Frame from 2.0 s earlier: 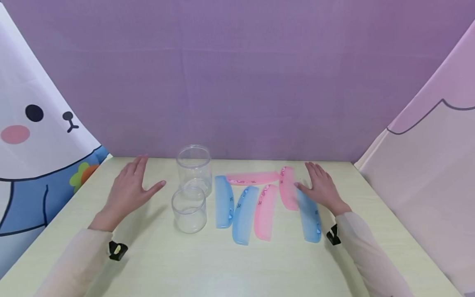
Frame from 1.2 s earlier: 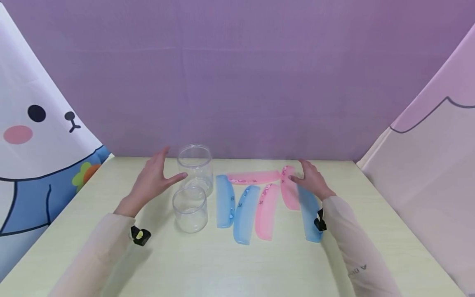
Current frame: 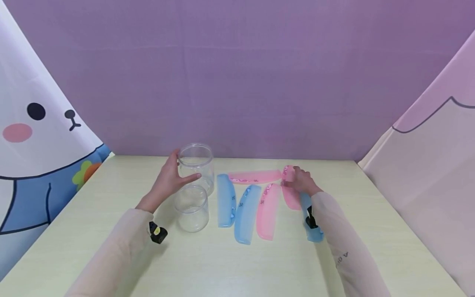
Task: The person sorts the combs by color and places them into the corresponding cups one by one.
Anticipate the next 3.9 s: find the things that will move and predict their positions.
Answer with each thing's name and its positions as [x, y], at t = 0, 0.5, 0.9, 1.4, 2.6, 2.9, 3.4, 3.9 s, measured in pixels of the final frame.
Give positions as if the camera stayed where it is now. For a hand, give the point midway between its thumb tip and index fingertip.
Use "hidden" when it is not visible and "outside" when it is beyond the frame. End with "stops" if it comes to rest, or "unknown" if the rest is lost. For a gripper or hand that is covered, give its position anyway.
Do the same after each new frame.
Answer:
pink comb: [290, 187] [290, 187] [290, 187] [291, 187] [292, 182] [290, 179] [283, 171] [270, 164]
right hand: [286, 175] [287, 175] [287, 174] [288, 173] [296, 166] [294, 162] [287, 154] [274, 148]

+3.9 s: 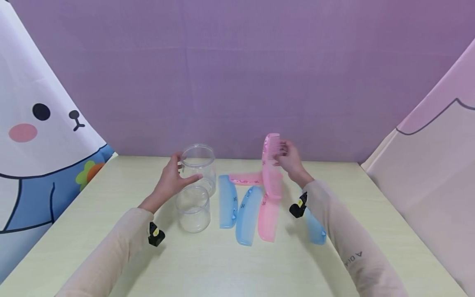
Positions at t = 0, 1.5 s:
pink comb: [272, 165] [230, 133]
right hand: [276, 149] [233, 117]

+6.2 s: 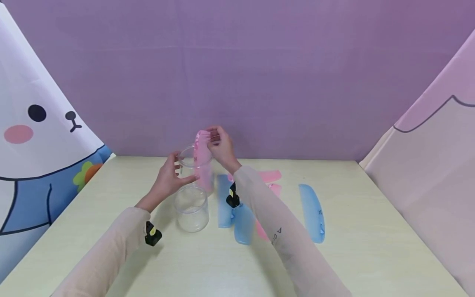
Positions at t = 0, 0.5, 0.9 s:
right hand: [206, 137] [208, 136] [220, 141]

